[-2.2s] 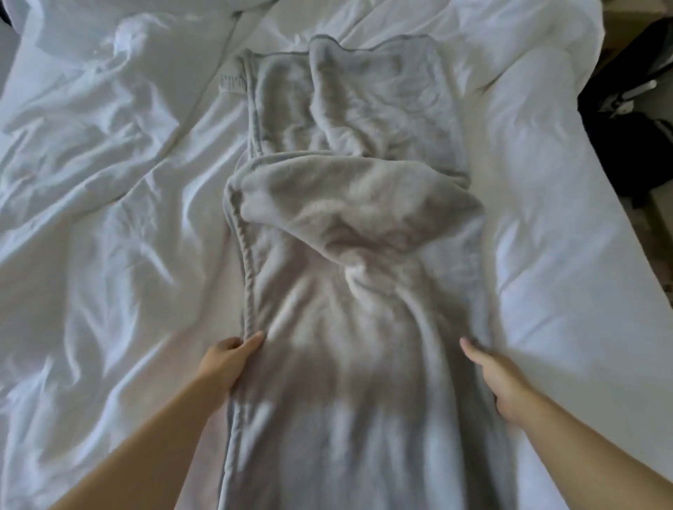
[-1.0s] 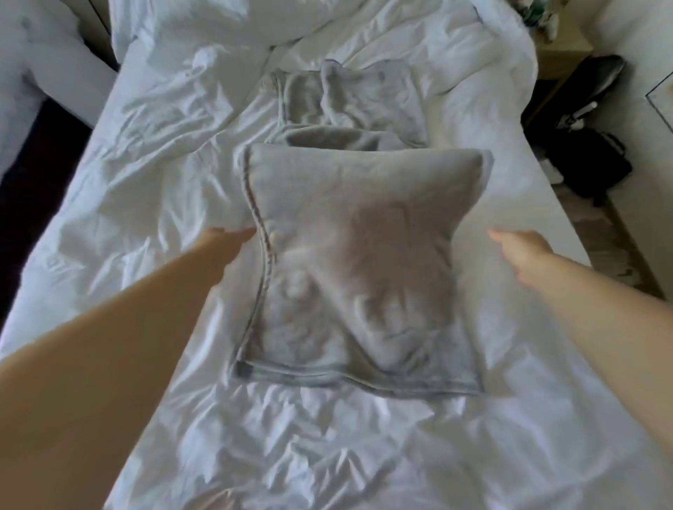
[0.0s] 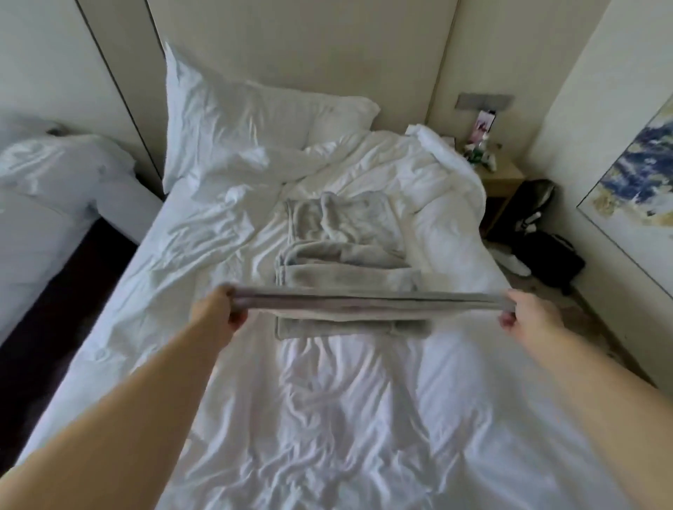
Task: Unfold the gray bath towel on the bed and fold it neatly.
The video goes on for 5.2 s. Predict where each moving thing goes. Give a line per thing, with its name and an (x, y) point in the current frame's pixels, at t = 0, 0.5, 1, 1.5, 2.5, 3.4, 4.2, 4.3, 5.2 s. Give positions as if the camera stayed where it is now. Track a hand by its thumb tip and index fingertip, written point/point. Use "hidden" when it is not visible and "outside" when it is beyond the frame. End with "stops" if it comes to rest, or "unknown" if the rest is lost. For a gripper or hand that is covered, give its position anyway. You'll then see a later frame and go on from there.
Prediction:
gray bath towel: (349, 271) (344, 387) outside outside hidden outside outside outside outside
left hand: (236, 289)/(231, 293) (186, 471)/(180, 483) outside outside unknown
right hand: (501, 292)/(502, 295) outside outside outside unknown

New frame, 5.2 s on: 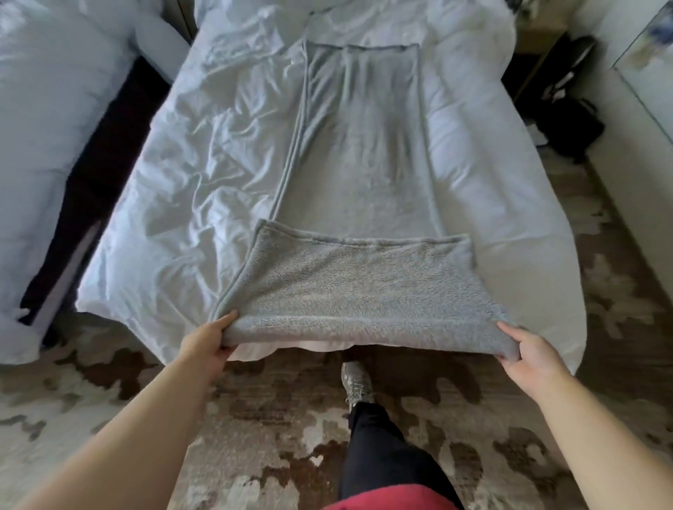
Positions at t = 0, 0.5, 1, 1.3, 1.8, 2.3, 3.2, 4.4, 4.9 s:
gray bath towel: (360, 216) (354, 304) (354, 279) (357, 219) (357, 168) (357, 168) (374, 102) (351, 192) (358, 178)
left hand: (240, 309)/(232, 318) (198, 396)/(200, 393) (207, 370)/(216, 358) (218, 292)/(225, 290) (263, 223)/(267, 229) (280, 284)/(276, 308) (257, 79)/(261, 95) (242, 195)/(241, 211) (269, 155)/(269, 173)
right hand: (496, 324)/(495, 313) (542, 425)/(542, 403) (543, 385)/(540, 375) (532, 307)/(524, 296) (453, 230)/(448, 236) (433, 300)/(428, 323) (526, 96)/(521, 108) (488, 237)/(490, 239) (467, 167)/(456, 193)

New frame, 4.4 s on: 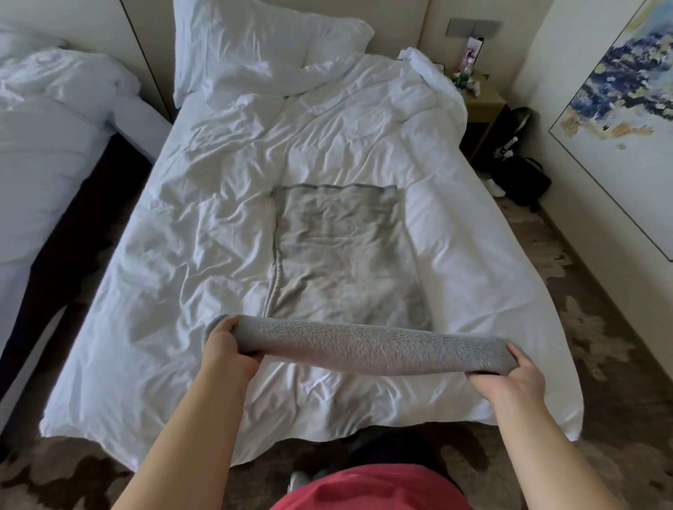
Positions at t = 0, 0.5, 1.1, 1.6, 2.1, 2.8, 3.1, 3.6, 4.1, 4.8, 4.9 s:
gray bath towel: (352, 294) (352, 266) (346, 273) (352, 217) outside (351, 295) (350, 335) (346, 349) (345, 293) (343, 285) (343, 284)
left hand: (244, 315)/(241, 327) (264, 257)/(263, 271) (281, 318)/(279, 346) (283, 218)/(287, 222) outside (270, 318)/(275, 317) (253, 379)/(260, 377) (249, 388)/(249, 390) (259, 295)/(258, 302) (296, 289)/(285, 290) (293, 286)/(283, 281)
right hand: (494, 343)/(495, 340) (457, 257)/(448, 278) (423, 331)/(413, 353) (430, 227)/(419, 224) outside (450, 329)/(441, 324) (458, 389)/(446, 382) (469, 389)/(463, 378) (461, 293)/(458, 296) (407, 281)/(412, 285) (407, 277)/(416, 277)

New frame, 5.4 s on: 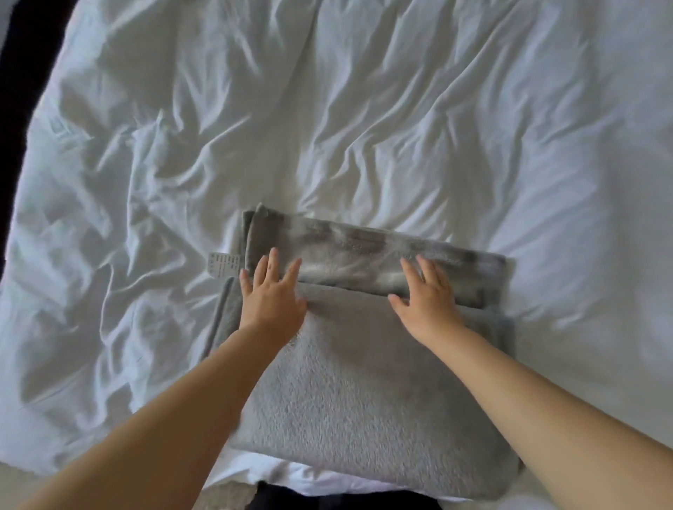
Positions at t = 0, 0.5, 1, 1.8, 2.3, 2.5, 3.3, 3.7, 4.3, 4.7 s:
gray bath towel: (366, 352) (354, 354) (347, 363) (347, 390) (345, 383) (349, 379) (360, 386) (358, 385) (356, 379) (351, 378)
left hand: (302, 292)/(295, 250) (276, 242)/(284, 227) (249, 248)/(251, 249) (241, 373)/(248, 370) (354, 357)/(364, 318) (344, 364)/(352, 322) (350, 347)/(361, 325) (356, 350)/(357, 326) (356, 337)/(364, 317) (384, 336)/(390, 316)
right hand: (390, 290)/(404, 256) (392, 260)/(398, 248) (408, 284)/(410, 284) (412, 401)/(420, 357) (451, 353)/(494, 339) (462, 330)/(489, 351) (556, 338)/(536, 322) (545, 341)/(527, 329) (547, 342)/(530, 327) (525, 368)/(515, 351)

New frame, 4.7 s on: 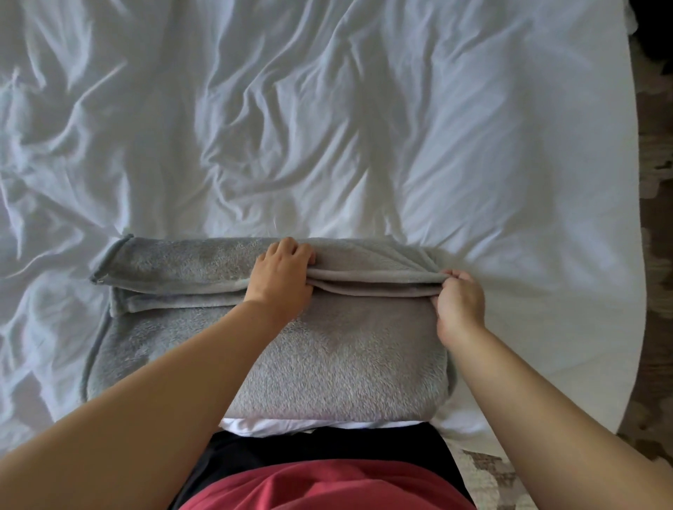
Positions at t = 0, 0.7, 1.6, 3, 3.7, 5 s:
gray bath towel: (279, 328) (278, 328) (281, 332) (145, 390) (176, 346) (177, 374)
left hand: (303, 280)/(308, 259) (243, 258)/(230, 238) (253, 283)/(257, 248) (81, 385)/(107, 357) (102, 394)/(111, 375) (149, 358)/(127, 320)
right hand: (448, 291)/(437, 275) (255, 257)/(261, 221) (403, 277)/(415, 290) (134, 315)/(102, 340) (114, 284)/(125, 280) (154, 354)/(141, 307)

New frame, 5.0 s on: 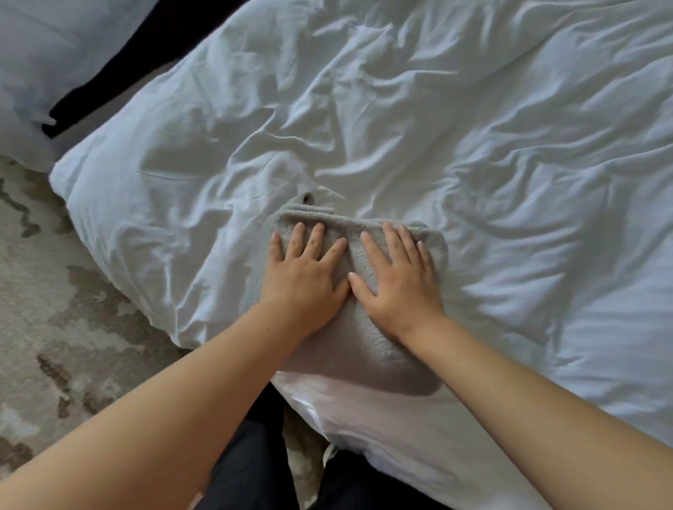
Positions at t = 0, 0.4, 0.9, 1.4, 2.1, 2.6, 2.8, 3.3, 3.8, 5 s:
left hand: (355, 271)/(344, 231) (334, 277)/(322, 241) (329, 280)/(320, 248) (331, 278)/(321, 247) (326, 238)/(319, 228) (325, 240)/(316, 229) (326, 240)/(316, 230) (337, 297)/(336, 264) (336, 297)/(333, 271) (309, 279)/(297, 276)
right hand: (353, 271)/(365, 230) (355, 284)/(370, 241) (353, 283)/(365, 246) (354, 281)/(365, 246) (388, 252)/(402, 233) (381, 258)/(398, 238) (386, 256)/(400, 237) (378, 273)/(401, 235) (368, 307)/(385, 273) (400, 291)/(396, 291)

